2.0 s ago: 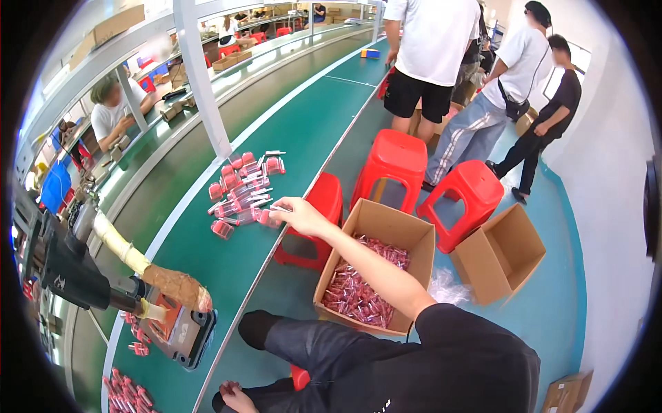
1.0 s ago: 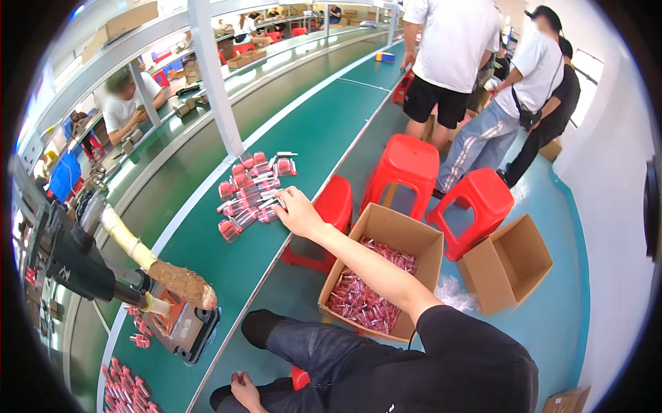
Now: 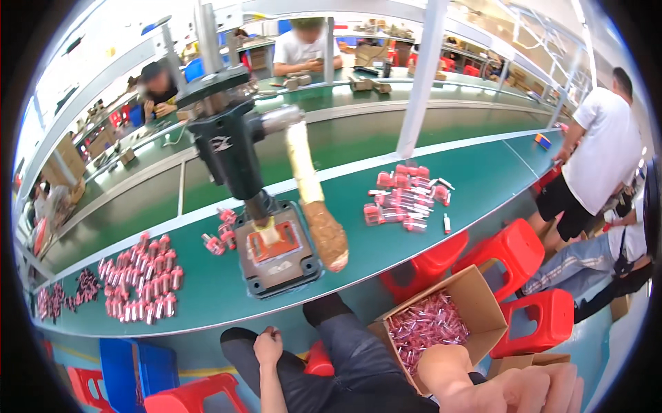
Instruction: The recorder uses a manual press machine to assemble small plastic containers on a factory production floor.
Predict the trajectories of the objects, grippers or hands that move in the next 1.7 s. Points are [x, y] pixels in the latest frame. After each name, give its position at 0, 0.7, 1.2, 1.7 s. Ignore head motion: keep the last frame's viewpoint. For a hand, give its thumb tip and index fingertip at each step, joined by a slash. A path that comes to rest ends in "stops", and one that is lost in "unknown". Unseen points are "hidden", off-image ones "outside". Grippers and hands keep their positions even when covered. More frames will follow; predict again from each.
left hand: [277, 332]/[274, 331] [280, 330]/[278, 329] [218, 275]/[213, 273] [222, 254]/[206, 239]

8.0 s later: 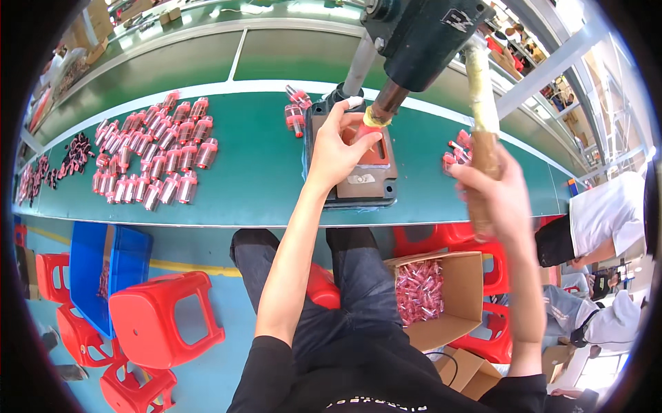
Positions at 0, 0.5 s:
right hand: [455, 168]/[465, 148] [451, 152]/[460, 143]

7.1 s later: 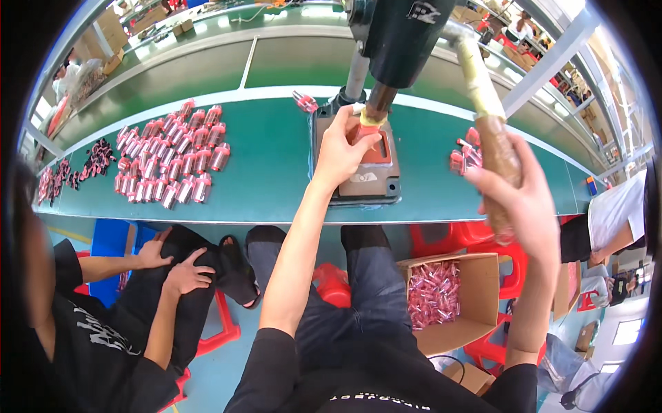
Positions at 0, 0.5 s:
tape-wrapped press lever: [490, 122] [468, 127]
right hand: [468, 167]/[482, 141] [440, 157]/[457, 140]

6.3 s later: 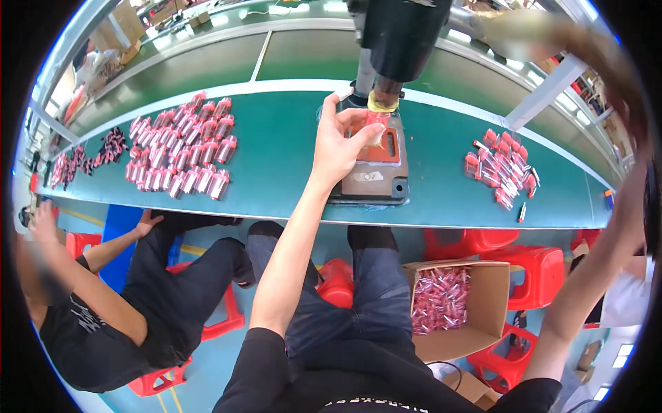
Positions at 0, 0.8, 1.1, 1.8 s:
tape-wrapped press lever: hidden [514, 122] [492, 129] [497, 128]
left hand: [389, 126]/[356, 94] [393, 135]/[372, 106] [395, 133]/[374, 105] [393, 135]/[376, 110]

